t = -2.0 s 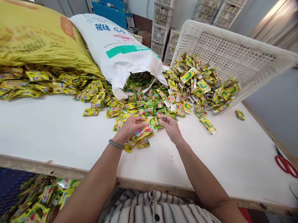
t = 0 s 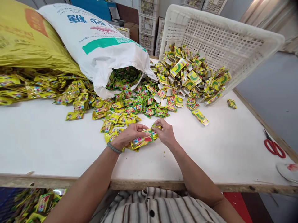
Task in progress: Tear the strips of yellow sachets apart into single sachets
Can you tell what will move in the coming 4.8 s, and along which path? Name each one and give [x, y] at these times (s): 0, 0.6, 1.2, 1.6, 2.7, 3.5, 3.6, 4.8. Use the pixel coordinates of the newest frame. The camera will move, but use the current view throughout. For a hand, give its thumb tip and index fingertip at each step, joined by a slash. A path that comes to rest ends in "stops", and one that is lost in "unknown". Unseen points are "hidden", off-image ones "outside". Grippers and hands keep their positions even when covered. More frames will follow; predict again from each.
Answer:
small yellow-green carton: [139, 138] [141, 139] [147, 133] [148, 124] [149, 133] [149, 138] [151, 141] hidden
right hand: [153, 128]/[154, 125] [153, 132]/[153, 119] [155, 126]/[155, 117] [158, 122]/[159, 117] [155, 125]/[154, 123] [159, 123]/[156, 123] [180, 113]/[179, 110] [184, 87]/[181, 90]

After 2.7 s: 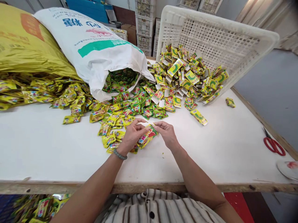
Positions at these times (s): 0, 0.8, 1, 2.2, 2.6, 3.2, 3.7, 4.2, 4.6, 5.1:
small yellow-green carton: [147, 135] [147, 139] [148, 143] hidden hidden hidden hidden hidden hidden hidden
small yellow-green carton: [199, 116] [199, 116] [199, 116] [199, 116] [180, 124] [160, 131] [160, 132] [161, 131] stops
white plastic basket: [212, 53] [212, 53] [212, 53] [212, 53] [212, 53] [210, 62] [218, 67] [216, 65] [220, 64] [220, 64]
left hand: [151, 128]/[146, 123] [152, 129]/[151, 125] [154, 132]/[155, 129] unknown
right hand: [153, 126]/[152, 125] [157, 124]/[154, 125] [178, 114]/[177, 111] [181, 88]/[179, 91] [214, 32]/[231, 8] [239, 21]/[247, 32] [254, 26]/[260, 33] [239, 30]/[255, 27] [178, 89]/[183, 86] [175, 121]/[175, 109]

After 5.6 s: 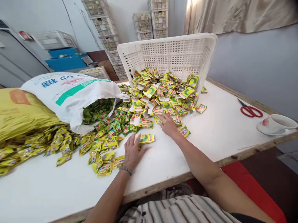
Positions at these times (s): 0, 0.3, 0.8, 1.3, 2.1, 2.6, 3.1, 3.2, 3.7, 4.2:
small yellow-green carton: [146, 139] [144, 142] [129, 138] [87, 154] [110, 154] [115, 154] [104, 154] [100, 154] [116, 157] [115, 161]
green sachet: [144, 147] [144, 147] [144, 147] [146, 147] [147, 136] [147, 138] [131, 136] [125, 137] hidden hidden
yellow sachet: [119, 162] [119, 162] [119, 162] [119, 162] [119, 162] [119, 162] [119, 162] [118, 162] [126, 140] [125, 146]
left hand: [147, 145]/[140, 134] [139, 145]/[141, 137] [132, 141]/[129, 135] [88, 154]/[86, 150] [111, 150]/[114, 148] [115, 149]/[118, 149] [105, 149]/[106, 145] [101, 148]/[101, 146] [117, 151]/[118, 148] [117, 153]/[120, 148]
right hand: [159, 122]/[157, 116] [148, 131]/[146, 127] [136, 130]/[138, 134] [134, 163]/[131, 159] [127, 136]/[125, 137] [124, 140]/[129, 140] [120, 146]/[122, 142] [119, 160]/[121, 154] [127, 139]/[130, 139] [123, 148]/[127, 147]

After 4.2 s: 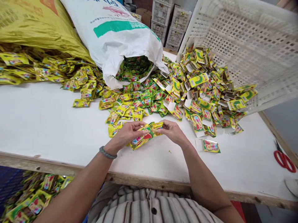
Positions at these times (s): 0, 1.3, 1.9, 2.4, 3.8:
small yellow-green carton: [141, 138] [144, 135] [143, 133] [142, 136] [153, 165]
left hand: [150, 133]/[148, 127] [151, 129]/[149, 120] [150, 126]/[147, 120] [148, 126]/[143, 121] [152, 135]/[153, 131]
right hand: [155, 130]/[156, 129] [157, 125]/[158, 116] [153, 125]/[152, 121] [149, 126]/[147, 128] [170, 114]/[177, 103]

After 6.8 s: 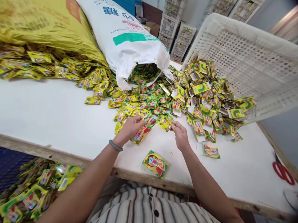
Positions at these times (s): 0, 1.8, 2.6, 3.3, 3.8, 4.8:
right hand: [171, 126]/[166, 123] [163, 123]/[164, 126] [163, 125]/[164, 119] [160, 129]/[162, 122] [162, 126]/[162, 118] [158, 127]/[157, 125]

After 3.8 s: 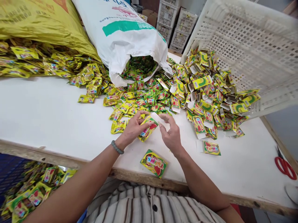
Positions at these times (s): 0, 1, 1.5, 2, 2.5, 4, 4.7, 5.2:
small yellow-green carton: [148, 128] [148, 134] [146, 132] [155, 154] stops
small yellow-green carton: hidden hidden hidden hidden hidden hidden [197, 127] [177, 124]
yellow sachet: [118, 127] [118, 127] [118, 127] [118, 127] [118, 128] [163, 122] [167, 118] [163, 124]
green sachet: hidden [164, 115] [164, 115] [164, 115] [176, 119] [170, 121] [175, 117] [171, 120]
left hand: [155, 123]/[150, 114] [155, 126]/[149, 119] [152, 122]/[146, 117] [160, 138]/[159, 136] [121, 124]/[111, 118] [168, 122]/[158, 116] [167, 119]/[162, 119] [168, 121]/[164, 117]
right hand: [160, 124]/[160, 116] [156, 125]/[155, 123] [154, 129]/[151, 120] [164, 120]/[167, 111] [171, 118]/[170, 118] [170, 119]/[171, 121] [194, 122]/[196, 124] [175, 125]/[174, 122]

